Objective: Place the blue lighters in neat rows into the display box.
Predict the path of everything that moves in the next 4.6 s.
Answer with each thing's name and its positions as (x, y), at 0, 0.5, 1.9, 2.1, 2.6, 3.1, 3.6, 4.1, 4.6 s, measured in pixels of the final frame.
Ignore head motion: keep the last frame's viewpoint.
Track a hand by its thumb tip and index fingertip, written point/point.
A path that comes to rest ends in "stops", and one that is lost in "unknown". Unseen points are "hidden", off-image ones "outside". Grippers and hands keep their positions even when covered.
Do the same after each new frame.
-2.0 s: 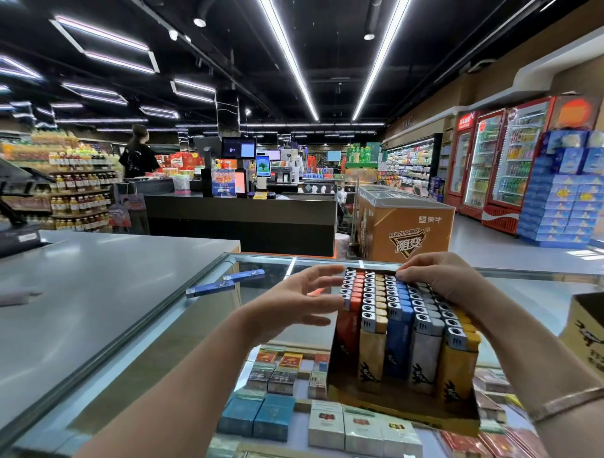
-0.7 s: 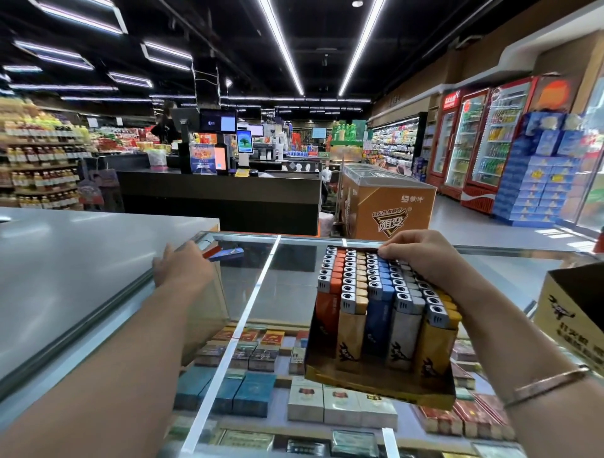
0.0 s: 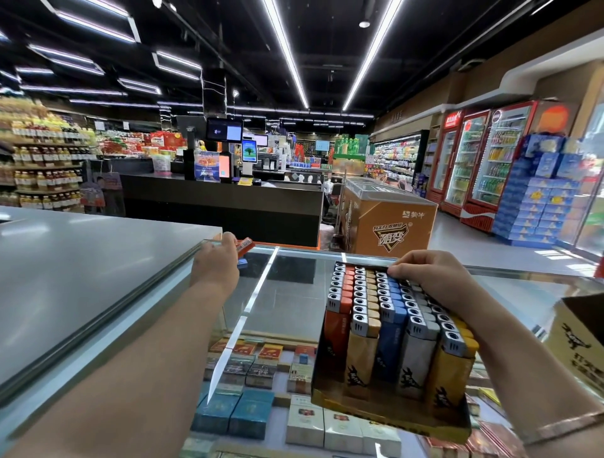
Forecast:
blue lighter: (242, 263) (244, 271) (361, 241) (408, 236) (419, 309) (402, 349) (396, 355) (396, 355) hidden
blue lighter: hidden hidden (304, 276) (304, 274) (324, 256) (348, 253) (367, 240) (426, 244) (421, 347)
orange-red lighter: (243, 247) (242, 260) (286, 223) (286, 224) (285, 229) (290, 235) (301, 241) (317, 243) (304, 246)
left hand: (234, 262)/(228, 243) (230, 274)/(219, 251) (331, 222)/(333, 225) (321, 217)/(313, 229) (312, 220)/(317, 221) (323, 222)/(319, 235) (331, 232)/(336, 220) (342, 226)/(355, 233) (316, 201)/(323, 223)
right hand: (381, 269)/(386, 274) (382, 268)/(387, 272) (353, 252)/(347, 239) (424, 228)/(409, 229) (399, 274)/(393, 257) (378, 321)/(379, 311) (376, 294)/(378, 297) (440, 234)/(444, 227) (377, 301)/(385, 304)

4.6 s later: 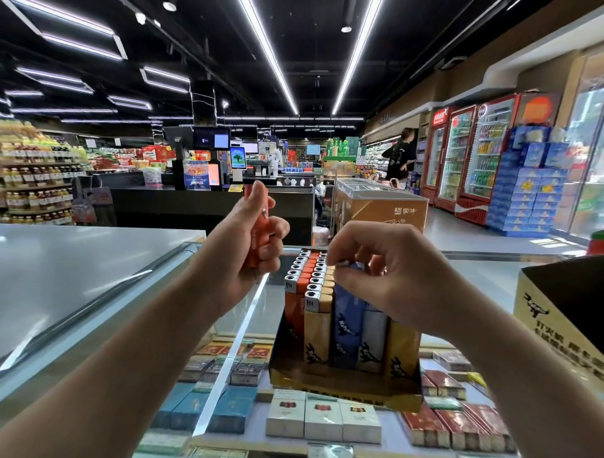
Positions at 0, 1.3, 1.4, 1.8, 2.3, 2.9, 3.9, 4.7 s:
display box full of lighters: (347, 330) (347, 330) (347, 330) (347, 330) (347, 330) (347, 330) (348, 324) (248, 303)
blue lighter: (348, 307) (343, 343) (343, 343) (343, 343) (343, 343) (343, 343) (345, 334) (236, 310)
orange-red lighter: (257, 229) (317, 241) (318, 240) (321, 232) (285, 298) (281, 316) (292, 311) (183, 288)
left hand: (262, 183)/(276, 206) (305, 225)/(291, 220) (305, 231)/(286, 226) (314, 276)/(331, 238) (283, 347)/(308, 281) (280, 346)/(310, 302) (293, 343)/(303, 249) (215, 314)/(223, 279)
right hand: (327, 276)/(325, 275) (313, 278)/(332, 242) (314, 273)/(331, 236) (337, 230)/(334, 210) (288, 272)/(271, 251) (277, 286)/(262, 276) (379, 243)/(386, 274) (290, 267)/(280, 279)

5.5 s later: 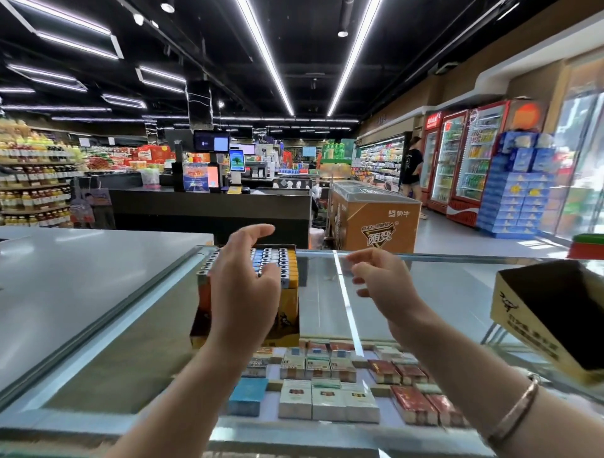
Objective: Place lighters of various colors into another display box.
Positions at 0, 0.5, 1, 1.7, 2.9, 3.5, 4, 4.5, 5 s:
yellow display box with black insert: (554, 316) (588, 322) (531, 298) (476, 308) (485, 323) stops
teal lighter: hidden hidden hidden (525, 303) (481, 240) (449, 254) (432, 276) (423, 283) (410, 284)
teal lighter: hidden hidden hidden hidden (507, 277) (485, 289) (498, 283) (495, 285) (505, 292)
teal lighter: hidden hidden hidden hidden (502, 280) (476, 291) (491, 285) (488, 287) (499, 293)
left hand: (267, 264)/(272, 226) (535, 318)/(509, 292) (465, 298)/(446, 264) (406, 295)/(408, 253) (443, 331)/(436, 313) (458, 256)/(458, 247) (424, 264)/(427, 259) (421, 274)/(434, 260) (405, 271)/(412, 265)
right hand: (353, 264)/(341, 260) outside (516, 288)/(518, 266) (543, 302)/(519, 282) (467, 227)/(468, 214) (455, 232)/(450, 245) (473, 227)/(476, 238) (468, 234)/(474, 244) (477, 250)/(476, 252)

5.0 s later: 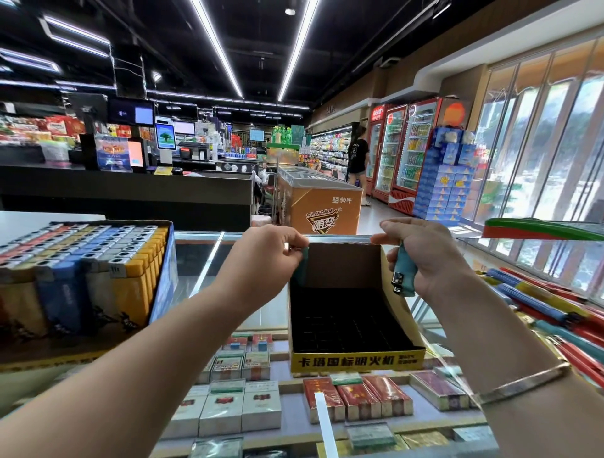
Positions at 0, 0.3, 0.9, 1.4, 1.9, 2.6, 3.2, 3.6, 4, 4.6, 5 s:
yellow display box with black insert: (349, 310) (349, 310) (349, 310) (349, 310) (349, 310) (349, 310) (349, 310) (349, 310) (349, 310) (333, 302) (355, 320)
teal lighter: (404, 269) (394, 256) (360, 239) (311, 252) (301, 268) (298, 268) stops
teal lighter: (401, 271) (389, 259) (359, 262) (383, 254) (375, 270) (372, 259) (348, 232) (310, 240) (297, 272) (291, 265) (306, 267)
left hand: (301, 249)/(311, 242) (300, 254)/(312, 240) (356, 259)/(362, 236) (313, 224)/(311, 206) (311, 247)/(312, 239) (301, 252)/(311, 241) (356, 241)/(352, 225) (313, 222)/(313, 204) (309, 251)/(315, 242) (292, 254)/(308, 241) (310, 258)/(319, 244)
right hand: (382, 224)/(379, 225) (393, 201)/(386, 212) (375, 193)/(356, 217) (385, 222)/(384, 208) (372, 230)/(364, 213) (380, 219)/(373, 206) (360, 204)/(349, 209) (352, 249)/(353, 237) (368, 254)/(355, 235) (373, 234)/(365, 230) (432, 251)/(430, 253)

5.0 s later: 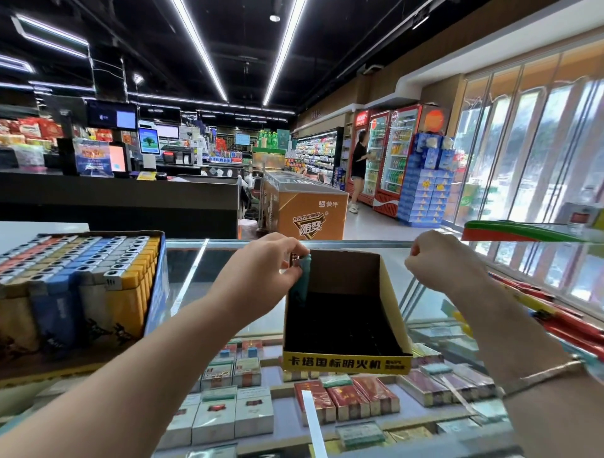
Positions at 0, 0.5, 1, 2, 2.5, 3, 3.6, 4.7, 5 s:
yellow display box with black insert: (344, 313) (344, 313) (344, 313) (344, 313) (344, 313) (344, 313) (332, 325) stops
teal lighter: (300, 277) (322, 288) (319, 289) (291, 290) (278, 285) stops
yellow lighter: hidden (485, 322) (479, 319) (428, 262) (319, 236) (313, 224) (315, 274) (308, 268) (300, 277)
yellow lighter: hidden hidden hidden (419, 246) (345, 220) (371, 221) (351, 220) (355, 208) (310, 219)
red lighter: hidden hidden hidden hidden (358, 216) (386, 212) (359, 223) (363, 214) (325, 231)
left hand: (302, 266)/(310, 252) (320, 279)/(325, 257) (321, 279)/(328, 255) (296, 272)/(303, 262) (318, 268)/(316, 232) (300, 225)/(302, 209) (317, 260)/(335, 247) (320, 264)/(313, 255) (315, 219)/(311, 213)
right hand: (416, 256)/(414, 258) (502, 352)/(524, 332) (509, 352)/(503, 346) (407, 261)/(397, 246) (316, 205)/(322, 215) (348, 204)/(351, 210) (335, 220)/(344, 227) (338, 212)/(341, 206) (295, 242)/(293, 229)

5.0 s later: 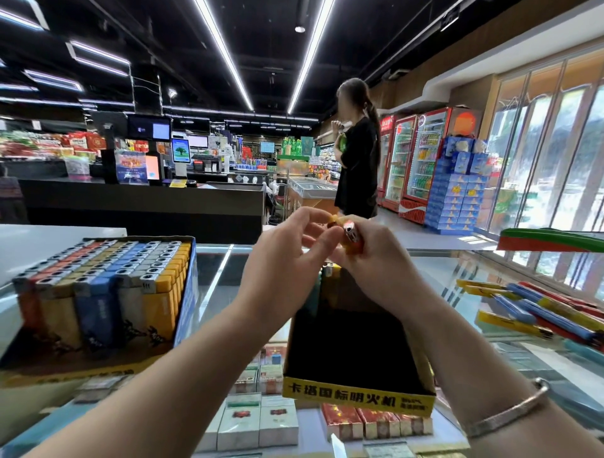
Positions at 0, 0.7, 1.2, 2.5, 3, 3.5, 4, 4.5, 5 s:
yellow display box with black insert: (357, 337) (357, 337) (355, 333) (349, 333) (349, 333) (335, 334) (334, 335) (332, 336) (338, 333)
teal lighter: (306, 294) (306, 294) (306, 294) (306, 294) (306, 294) hidden hidden hidden (298, 285)
yellow lighter: (337, 227) (330, 256) (327, 285) (321, 291) (321, 291) hidden hidden hidden (314, 289)
red lighter: (352, 239) (388, 233) (366, 250) (364, 232) (337, 226) (335, 265) (330, 288) (331, 287) (337, 288)
left hand: (343, 226)/(339, 220) (323, 228)/(328, 225) (333, 258)/(343, 247) (361, 234)/(358, 234) (320, 218)/(327, 213) (337, 253)/(345, 234) (336, 265)/(344, 257) (333, 275)/(338, 259) (333, 279)/(315, 268)
right hand: (321, 250)/(319, 236) (368, 239)/(360, 242) (345, 254)/(347, 258) (340, 231)/(335, 217) (354, 250)/(345, 222) (333, 257)/(334, 272) (334, 256)/(336, 270) (333, 253)/(335, 268) (371, 235)/(373, 254)

